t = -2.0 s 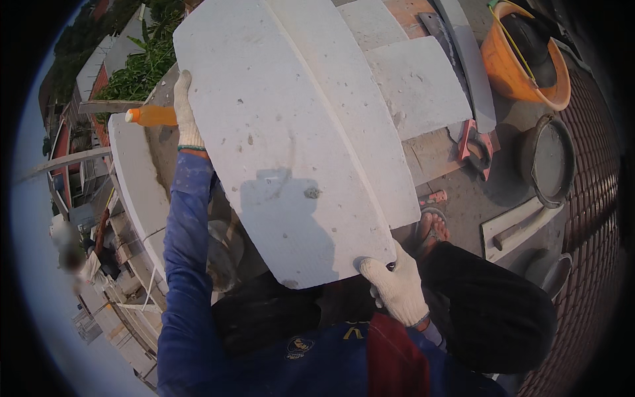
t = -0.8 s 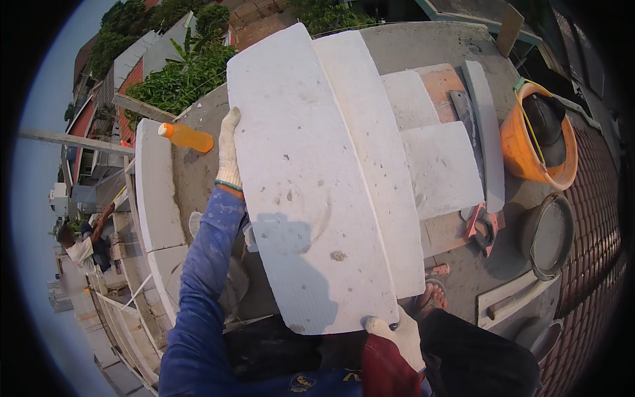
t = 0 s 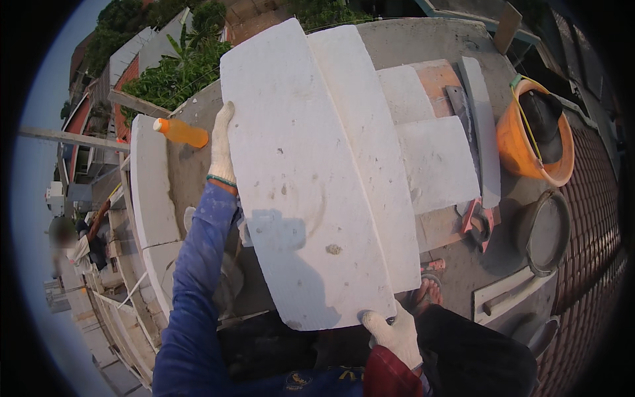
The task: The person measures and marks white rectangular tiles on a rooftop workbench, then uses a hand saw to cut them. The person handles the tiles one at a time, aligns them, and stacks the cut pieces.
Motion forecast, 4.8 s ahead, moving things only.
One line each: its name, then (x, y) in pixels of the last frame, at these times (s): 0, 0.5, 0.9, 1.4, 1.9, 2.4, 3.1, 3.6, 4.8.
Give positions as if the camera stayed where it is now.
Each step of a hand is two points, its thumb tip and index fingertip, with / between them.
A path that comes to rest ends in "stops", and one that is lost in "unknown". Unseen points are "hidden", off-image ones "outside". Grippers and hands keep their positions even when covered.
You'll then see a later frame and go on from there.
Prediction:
white block with grey mortar spots: (300, 174) (305, 191) (303, 181) (297, 191) (300, 193) (298, 194) (297, 194) (300, 194) (302, 171)
small dark marking pen: (391, 320) (389, 319) (439, 349) (440, 260) (424, 256) (423, 260) (419, 268) (421, 266) (334, 30)
left hand: (228, 101)/(249, 98) (235, 110)/(249, 114) (251, 123)/(256, 128) (240, 174)/(263, 167) (242, 187)/(260, 175) (241, 186)/(262, 174) (239, 185)/(259, 174) (246, 194)/(269, 189) (262, 201)/(279, 195)
right hand: (362, 311)/(368, 302) (361, 312)/(369, 302) (419, 337)/(419, 323) (420, 268)/(403, 261) (411, 265)/(389, 255) (409, 267)/(386, 255) (406, 270)/(384, 257) (405, 271)/(387, 257) (328, 36)/(331, 29)

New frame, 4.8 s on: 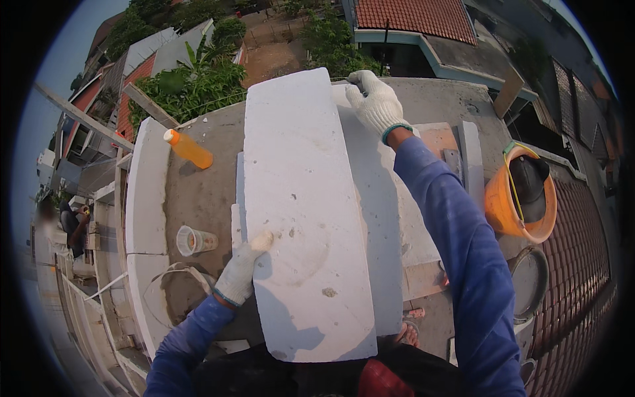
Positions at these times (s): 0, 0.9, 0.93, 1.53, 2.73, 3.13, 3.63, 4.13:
white block with grey mortar spots: (303, 213) (306, 213) (307, 213) (314, 221) (302, 213) (315, 233) (301, 233) (299, 216)
small dark marking pen: (354, 83) (392, 202) (393, 208) (410, 306) (365, 100) (383, 199) (391, 347) (478, 271)
left hand: (261, 236)/(277, 232) (288, 247)/(295, 227) (288, 244)/(296, 226) (276, 225)/(294, 219) (257, 233)/(270, 233) (261, 228)/(273, 227) (258, 219)/(276, 216) (256, 223)/(275, 216)
right hand: (349, 89)/(351, 81) (358, 111)/(354, 104) (361, 116)/(356, 108) (394, 306)/(392, 292) (356, 107)/(358, 93) (346, 127)/(347, 114) (388, 352)/(383, 337) (481, 291)/(475, 278)

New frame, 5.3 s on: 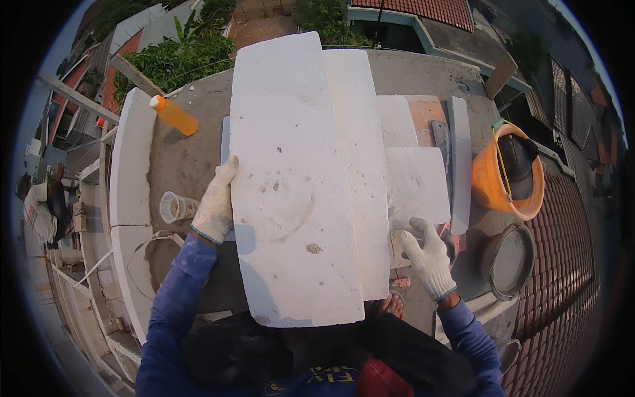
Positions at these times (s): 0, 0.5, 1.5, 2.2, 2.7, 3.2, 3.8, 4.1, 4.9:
white block with grey mortar spots: (290, 179) (290, 181) (237, 184) (234, 212) (238, 206) (235, 201) (247, 209) (244, 210) (250, 198)
long smooth white block: (362, 169) (365, 170) (326, 170) (326, 170) (326, 170) (342, 176) (395, 149) (385, 164) (429, 200)
left hand: (233, 159)/(253, 157) (235, 165)/(259, 159) (188, 164)/(214, 156) (198, 176)/(216, 174) (196, 180)/(216, 179) (194, 190)/(211, 185) (200, 195)/(216, 190) (201, 199)/(219, 197) (207, 185)/(223, 184)
right hand: (403, 235)/(412, 224) (399, 242)/(407, 234) (253, 216)/(298, 171) (251, 228)/(279, 195) (420, 213)/(417, 208) (382, 255)/(375, 245) (474, 194)/(461, 191) (460, 207)/(452, 207) (464, 292)/(457, 284)

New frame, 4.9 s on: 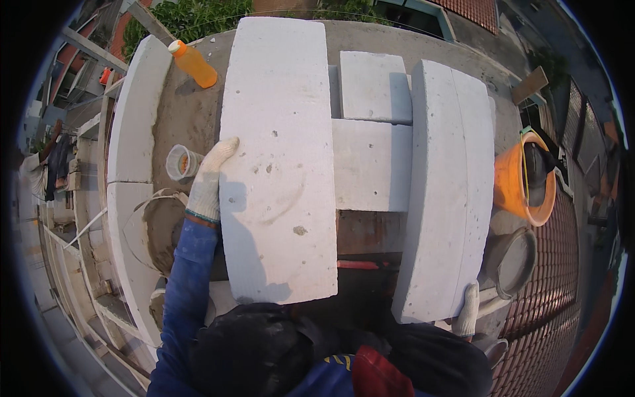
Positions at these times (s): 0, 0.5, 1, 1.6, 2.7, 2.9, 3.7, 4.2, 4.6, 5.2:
white block with grey mortar spots: (279, 159) (313, 142) (318, 143) (335, 146) (332, 150) (334, 150) (338, 150) (369, 137) (369, 141) (370, 144)
long smooth white block: (451, 189) (445, 193) (438, 195) (429, 193) (448, 196) stops
left hand: (232, 139)/(248, 141) (277, 109)/(290, 106) (282, 102)/(294, 108) (298, 113)/(306, 118) (280, 139)/(283, 122) (286, 136)/(287, 121) (291, 117)/(303, 117) (331, 105)/(324, 101) (368, 171)/(364, 120) (360, 165)/(359, 126)
right hand: (471, 284)/(464, 276) (468, 285)/(462, 275) (469, 286)/(458, 276) (469, 284)/(465, 273) (389, 52)/(404, 61) (393, 49)/(405, 48) (375, 275)/(374, 257) (415, 256)/(402, 237) (398, 259)/(386, 253) (527, 307)/(520, 294)

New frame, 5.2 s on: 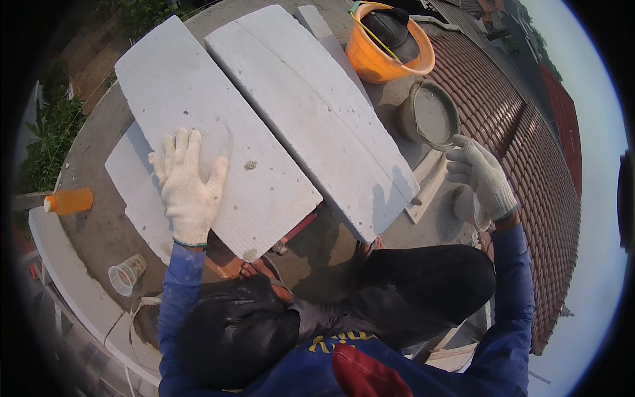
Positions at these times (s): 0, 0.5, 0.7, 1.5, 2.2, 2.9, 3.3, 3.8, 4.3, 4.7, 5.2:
white block with grey mortar spots: (213, 139) (188, 149) stops
long smooth white block: (317, 119) (309, 121) (301, 124) (319, 101) (270, 123) (264, 128) (265, 134) (262, 134) (270, 121) (268, 118) (264, 119)
left hand: (218, 162)/(193, 136) (307, 233)/(291, 232) (305, 193)/(307, 199) (314, 170)/(324, 167) (268, 189)/(282, 187) (268, 193)/(277, 187) (266, 193)/(271, 182) (267, 192)/(274, 180) (272, 189)/(288, 192) (269, 189)/(286, 191) (257, 187)/(271, 188)
right hand: (468, 148)/(454, 141) (395, 160)/(373, 158) (379, 159)/(362, 161) (399, 167)/(388, 165) (359, 163)/(348, 163) (356, 165)/(342, 169) (369, 142)/(352, 142) (363, 144)/(350, 148) (367, 148)/(350, 146) (365, 150)/(350, 149) (350, 161)/(339, 165)

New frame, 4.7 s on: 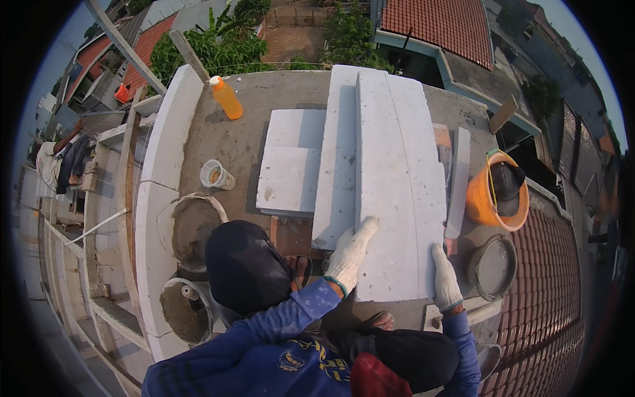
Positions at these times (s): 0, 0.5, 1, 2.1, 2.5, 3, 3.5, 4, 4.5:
long smooth white block: (399, 184) (396, 182) (397, 157) (404, 152) (401, 157) (399, 164) (396, 158) (402, 162) (394, 164)
left hand: (371, 218)/(373, 233) (366, 211)/(366, 224) (374, 169)/(353, 166) (396, 126)/(363, 104) (398, 132)/(369, 109) (394, 128)/(362, 105) (383, 120)/(352, 96) (397, 127)/(370, 109) (384, 122)/(351, 98)
right hand: (436, 250)/(427, 246) (423, 248)/(413, 249) (414, 205)/(405, 212) (416, 205)/(419, 206) (419, 207)/(425, 208) (419, 209)/(416, 208) (416, 220)/(406, 209) (419, 218)/(417, 204) (420, 208)/(417, 194)

